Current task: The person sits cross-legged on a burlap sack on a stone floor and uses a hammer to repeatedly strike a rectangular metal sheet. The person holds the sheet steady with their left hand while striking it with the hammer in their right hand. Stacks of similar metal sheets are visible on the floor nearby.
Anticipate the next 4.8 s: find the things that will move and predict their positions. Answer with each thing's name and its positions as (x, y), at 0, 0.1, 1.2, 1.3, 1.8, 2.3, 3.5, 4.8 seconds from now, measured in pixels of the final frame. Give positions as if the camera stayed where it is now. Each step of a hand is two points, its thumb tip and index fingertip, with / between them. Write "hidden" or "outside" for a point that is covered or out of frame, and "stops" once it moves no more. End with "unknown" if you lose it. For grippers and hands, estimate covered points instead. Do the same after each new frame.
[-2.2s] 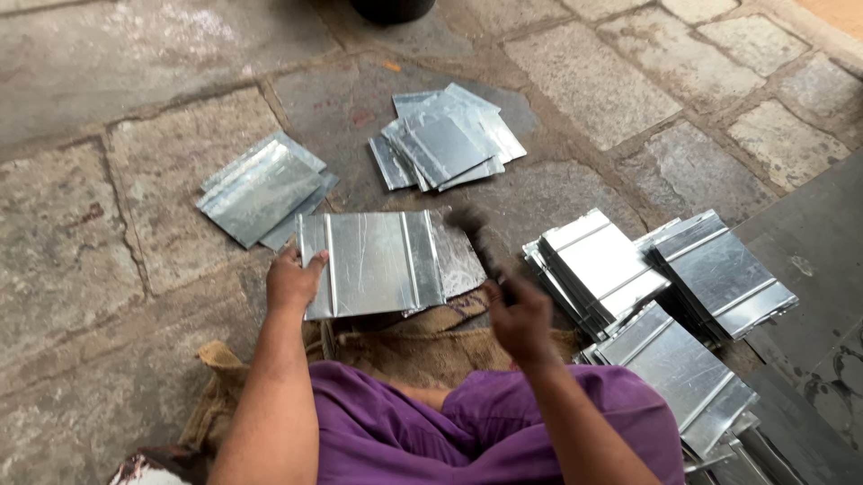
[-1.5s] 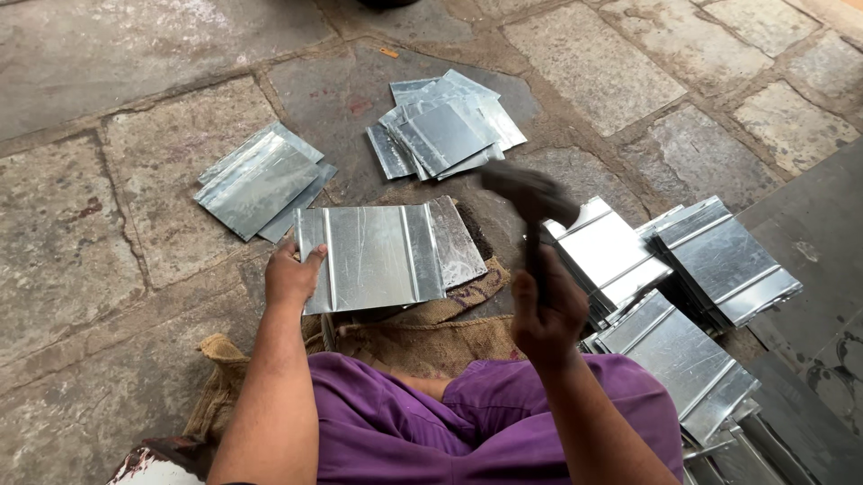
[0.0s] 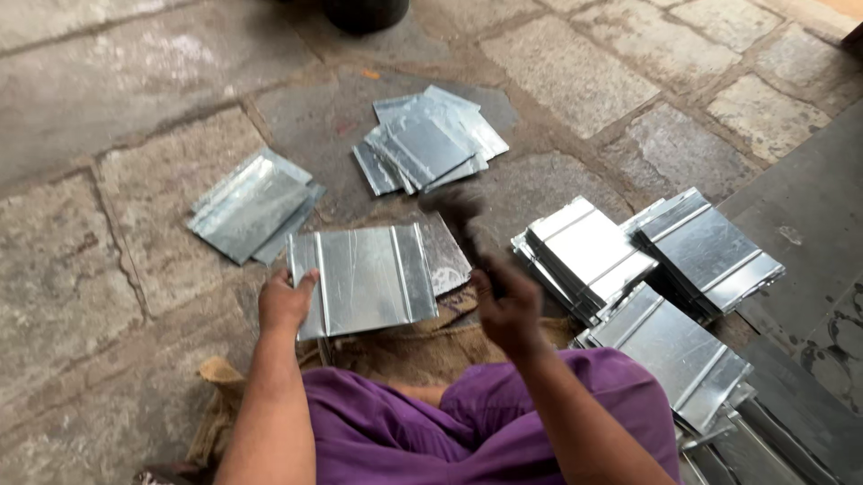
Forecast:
dark hammer: (468, 237) (502, 235) (520, 242) (495, 262) (500, 257) (492, 249) (445, 250) (444, 243)
right hand: (479, 276)/(479, 259) (499, 280)/(503, 257) (501, 278)/(505, 259) (482, 281)/(481, 269) (487, 281)/(486, 263) (483, 278)/(483, 265) (452, 277)/(453, 276) (455, 270)/(454, 270)

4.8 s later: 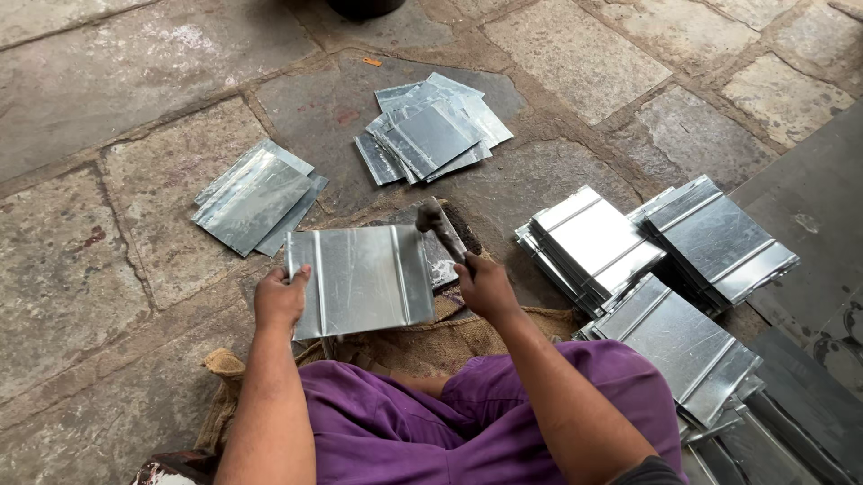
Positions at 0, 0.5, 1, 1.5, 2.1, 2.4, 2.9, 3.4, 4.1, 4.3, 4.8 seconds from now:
ridged rectangular metal sheet: (359, 280) (344, 264) (347, 262) (363, 260) (368, 262) stops
dark hammer: (448, 241) (477, 264) (465, 279) (723, 302) (607, 286) (446, 294) (445, 301) (531, 322) (442, 297) (482, 244) (460, 249)
left hand: (307, 271)/(303, 284) (294, 270)/(291, 274) (307, 265)/(274, 273) (325, 258)/(289, 267) (329, 261)/(300, 266) (327, 260)/(307, 264) (332, 261)/(305, 265) (333, 261)/(296, 266) (333, 262)/(296, 267) (333, 262)/(297, 267) (331, 263)/(303, 269)
right hand: (458, 268)/(459, 267) (477, 287)/(475, 276) (477, 299)/(481, 298) (602, 310)/(599, 283) (555, 318)/(538, 315) (463, 321)/(462, 319) (460, 321)/(457, 312) (523, 331)/(498, 321) (456, 319)/(455, 316) (495, 295)/(486, 284) (478, 294)/(476, 283)

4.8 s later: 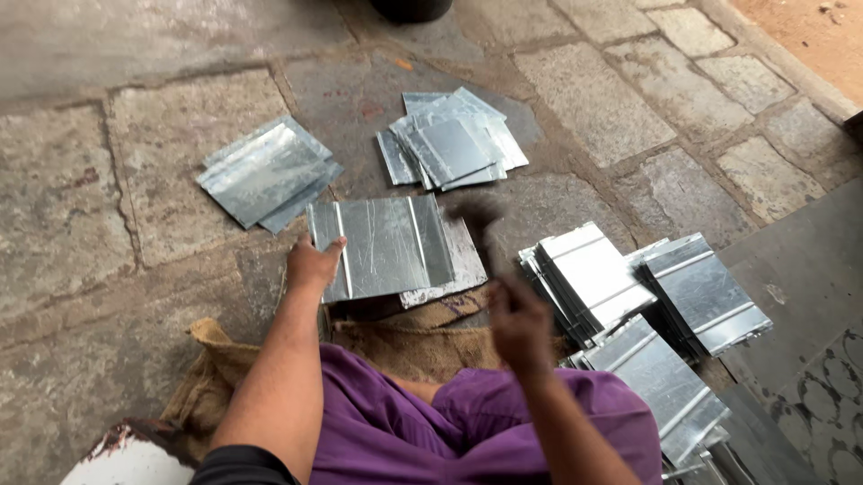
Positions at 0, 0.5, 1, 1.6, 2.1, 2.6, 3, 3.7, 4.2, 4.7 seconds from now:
ridged rectangular metal sheet: (380, 247) (384, 251) (386, 254) (388, 254) (391, 254) (392, 258) stops
dark hammer: (485, 248) (462, 283) (476, 288) (459, 285) (526, 283) (647, 333) (535, 233) (673, 272) (596, 213) (532, 203)
left hand: (344, 237)/(311, 238) (349, 245)/(323, 245) (352, 244)/(315, 241) (354, 244)/(312, 240) (356, 244)/(314, 239) (357, 244)/(315, 238) (356, 248)/(314, 240) stops
right hand: (496, 294)/(493, 284) (470, 311)/(468, 310) (483, 309)/(483, 307) (466, 317)/(466, 306) (505, 314)/(501, 296) (563, 318)/(559, 296) (550, 284)/(543, 264) (606, 308)/(604, 284) (565, 280)/(567, 258) (526, 264)/(519, 265)

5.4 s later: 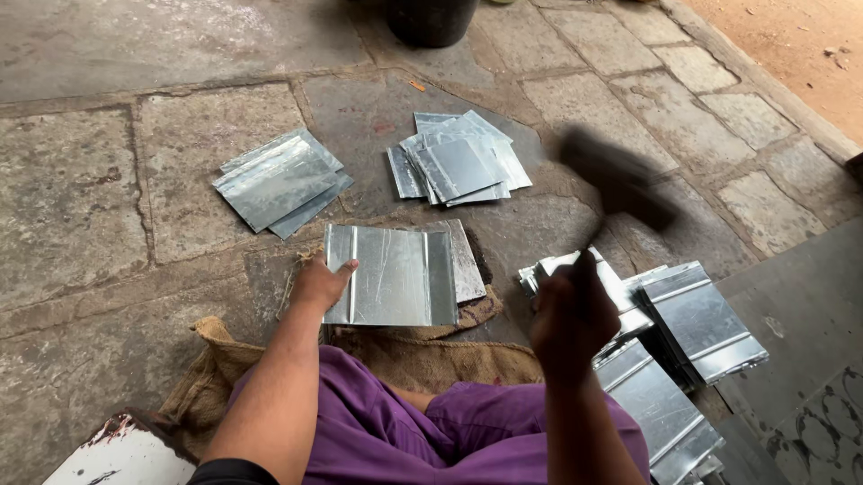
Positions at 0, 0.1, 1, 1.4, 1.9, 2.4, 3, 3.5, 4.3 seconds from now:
dark hammer: (603, 221) (645, 312) (473, 235) (508, 270) (639, 297) (621, 218) (623, 222) (548, 195) (507, 246)
right hand: (554, 290)/(560, 271) (566, 323)/(569, 300) (482, 279)/(478, 279) (495, 310)/(492, 301) (572, 299)/(560, 290) (575, 274)/(559, 272) (578, 274)/(563, 266) (545, 245)/(528, 256) (509, 281)/(510, 265)

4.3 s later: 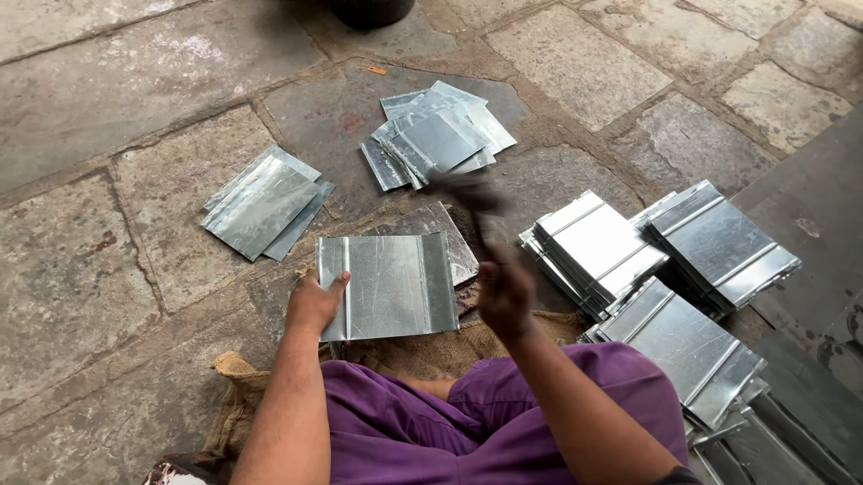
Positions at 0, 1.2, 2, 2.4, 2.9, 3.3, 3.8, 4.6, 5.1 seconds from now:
ridged rectangular metal sheet: (386, 286) (378, 257) (373, 264) (373, 257) (369, 255) (369, 255) (370, 254) (376, 256) (378, 263)
dark hammer: (476, 224) (510, 209) (506, 219) (518, 278) (568, 276) (560, 207) (490, 233) (575, 300) (654, 264)
left hand: (349, 272)/(310, 271) (317, 275)/(315, 297) (331, 265)/(321, 280) (341, 258)/(314, 272) (336, 255)/(305, 269) (334, 257)/(314, 274) (333, 257)/(319, 270) (338, 258)/(320, 274) (341, 259)/(315, 272)
right hand: (486, 260)/(485, 242) (503, 238)/(498, 254) (508, 263)/(510, 241) (484, 294)/(479, 285) (496, 280)/(494, 263) (539, 263)/(541, 235) (490, 279)/(489, 261) (510, 301)/(506, 277) (574, 297)/(576, 262)

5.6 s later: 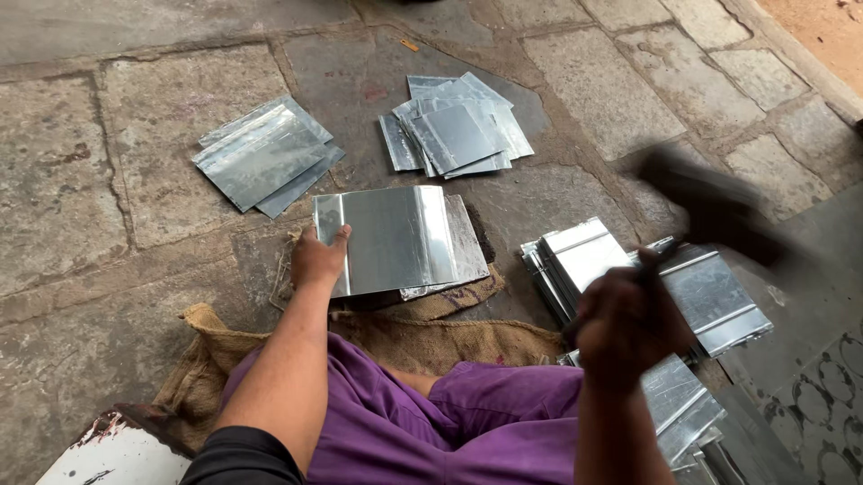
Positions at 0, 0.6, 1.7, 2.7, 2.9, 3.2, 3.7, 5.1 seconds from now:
ridged rectangular metal sheet: (384, 240) (388, 246) (390, 254) (390, 255) (390, 256) (392, 256) stops
dark hammer: (674, 248) (695, 259) (540, 239) (458, 274) (541, 243) (567, 298) (734, 333) (468, 250)
right hand: (607, 291)/(615, 264) (624, 304)/(640, 274) (544, 282)/(536, 266) (474, 299)/(472, 295) (538, 284)/(538, 275) (523, 294)/(522, 274) (604, 312)/(601, 285) (482, 275)/(480, 267)

